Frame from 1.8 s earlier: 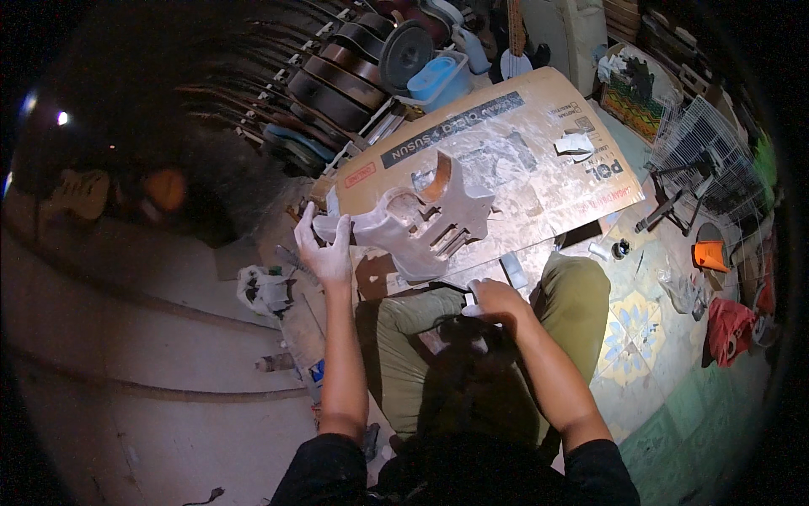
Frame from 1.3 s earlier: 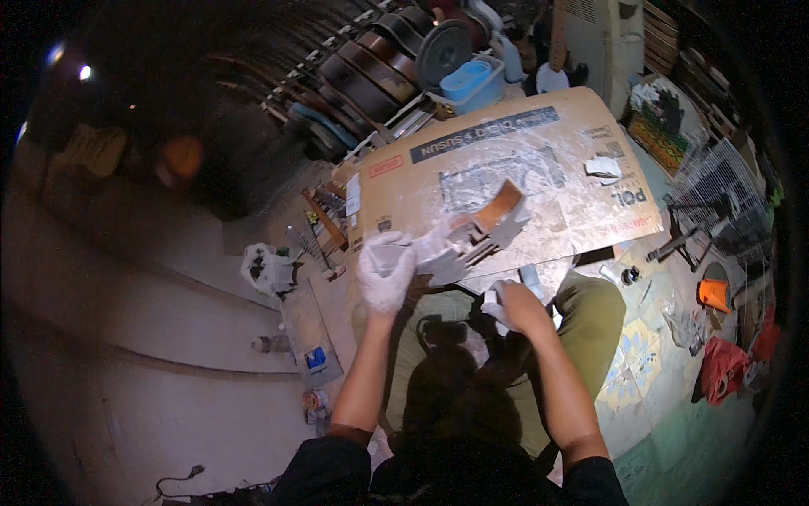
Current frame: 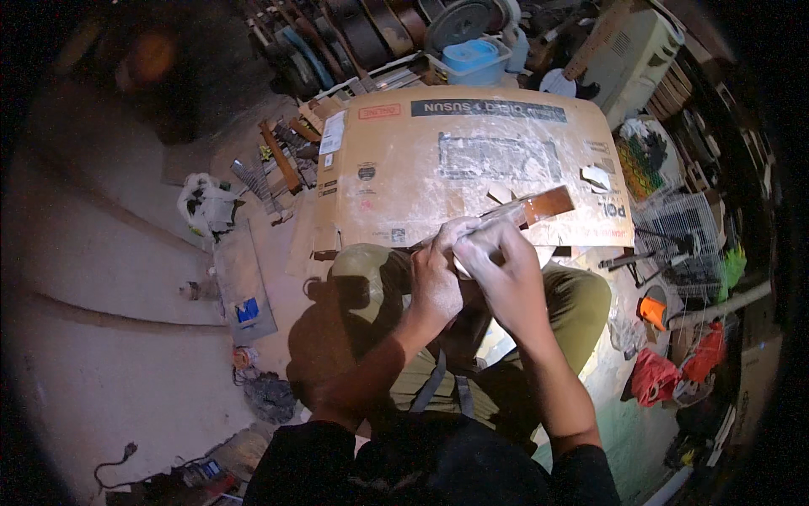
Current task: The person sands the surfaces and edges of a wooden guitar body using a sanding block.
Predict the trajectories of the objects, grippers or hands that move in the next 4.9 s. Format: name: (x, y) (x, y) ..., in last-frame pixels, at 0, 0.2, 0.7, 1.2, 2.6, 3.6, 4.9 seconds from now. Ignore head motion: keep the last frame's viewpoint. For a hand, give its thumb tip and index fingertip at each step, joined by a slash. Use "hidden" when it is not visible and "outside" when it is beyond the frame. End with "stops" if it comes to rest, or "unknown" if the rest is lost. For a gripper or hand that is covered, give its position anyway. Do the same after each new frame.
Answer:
wooden guitar body: (506, 221) (501, 227) (524, 218) (533, 216) (478, 210) (485, 236) (501, 248)
small white sanding block: (463, 262) (470, 275) (506, 256) hidden (526, 270) (515, 274) hidden
left hand: (480, 259)/(467, 226) (476, 252)/(463, 217) (506, 241)/(491, 214) (515, 244)/(502, 212) (433, 179)/(410, 166) (396, 211)/(410, 210) (430, 262)/(426, 252)
right hand: (461, 257)/(475, 260) (476, 264)/(491, 263) (521, 245)/(533, 246) (562, 231)/(573, 233) (521, 266)/(524, 276) (515, 285)/(513, 277) (434, 333)/(448, 298)

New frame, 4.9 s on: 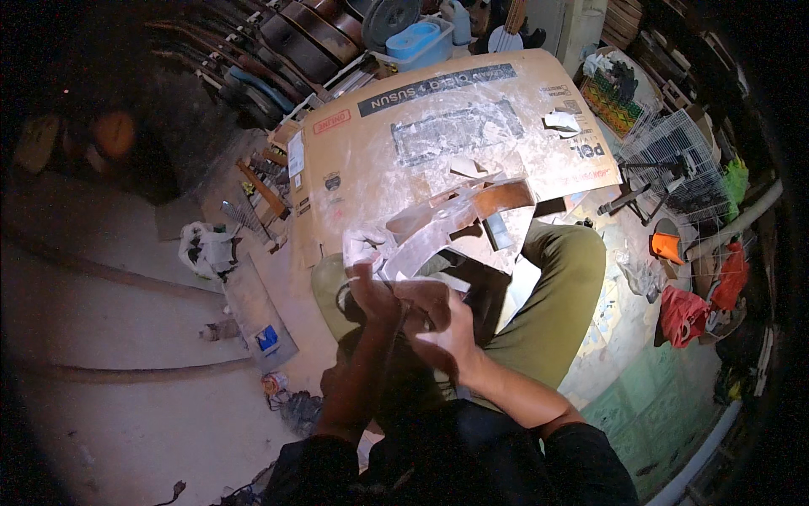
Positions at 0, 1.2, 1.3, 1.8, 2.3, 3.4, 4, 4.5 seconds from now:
small white sanding block: hidden hidden (405, 268) (394, 271) (395, 288) (399, 265) stops
left hand: (377, 254)/(375, 245) (356, 253)/(370, 234) (354, 249)/(369, 230) (352, 238)/(365, 220) (352, 236)/(363, 219) (355, 234)/(362, 217) (350, 238)/(363, 219) (349, 241)/(362, 219)
right hand: (403, 321)/(408, 284) (409, 302)/(401, 278) (410, 291)/(402, 267) (407, 289)/(396, 267) (407, 295)/(396, 268) (409, 282)/(397, 251) (409, 289)/(397, 263) (408, 290)/(396, 263)

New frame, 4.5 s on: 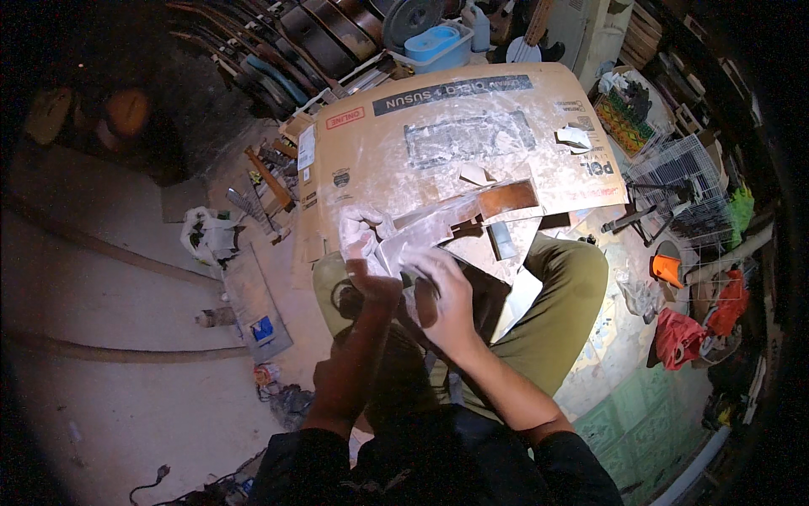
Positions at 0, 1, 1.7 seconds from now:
small white sanding block: (408, 268) (428, 258) (411, 271)
right hand: (414, 291)/(406, 264) (434, 278)/(421, 249) (430, 276)/(416, 248)

